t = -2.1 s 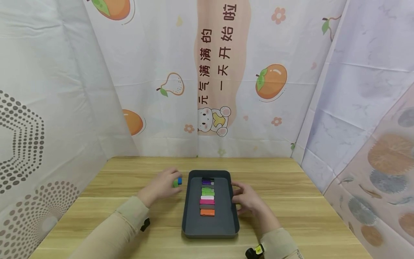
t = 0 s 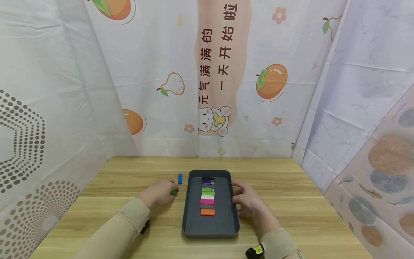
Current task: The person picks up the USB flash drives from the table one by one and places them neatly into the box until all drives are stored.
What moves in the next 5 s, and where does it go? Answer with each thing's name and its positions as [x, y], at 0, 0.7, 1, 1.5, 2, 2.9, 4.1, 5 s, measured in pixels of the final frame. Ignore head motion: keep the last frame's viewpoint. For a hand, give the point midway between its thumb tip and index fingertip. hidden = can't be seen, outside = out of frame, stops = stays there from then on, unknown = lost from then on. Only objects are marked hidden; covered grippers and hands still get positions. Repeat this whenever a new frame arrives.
green USB flash drive: [174, 192] [173, 191] [173, 192] [174, 186] [177, 179] [190, 187] [204, 207] [208, 216]
left hand: [173, 198] [172, 200] [172, 199] [175, 193] [179, 185] [193, 192] [206, 213] [208, 222]

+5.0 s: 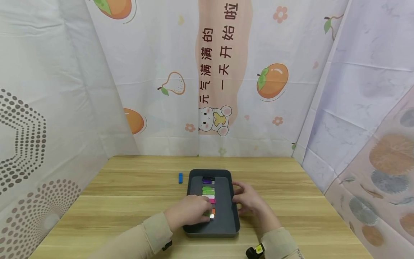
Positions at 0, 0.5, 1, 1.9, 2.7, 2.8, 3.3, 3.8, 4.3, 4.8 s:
blue USB flash drive: [180, 178] [180, 178] [180, 178] [180, 178] [180, 178] [180, 178] [180, 178] [180, 178] [180, 178] [176, 185]
left hand: [208, 222] [209, 222] [209, 222] [203, 192] [187, 172] [185, 172] [180, 174] [179, 182] [180, 188] [176, 192]

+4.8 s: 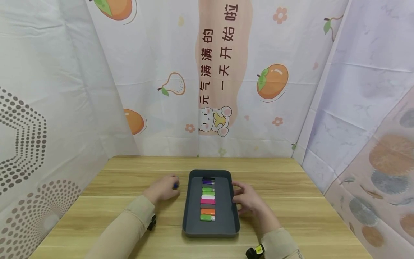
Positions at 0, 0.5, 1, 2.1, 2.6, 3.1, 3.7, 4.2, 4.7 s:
blue USB flash drive: [176, 186] [174, 187] [173, 186] [174, 186] [174, 179] [175, 173] [183, 172] [192, 177] [202, 190]
left hand: [176, 192] [174, 193] [171, 188] [167, 190] [171, 184] [172, 177] [180, 175] [191, 180] [199, 194]

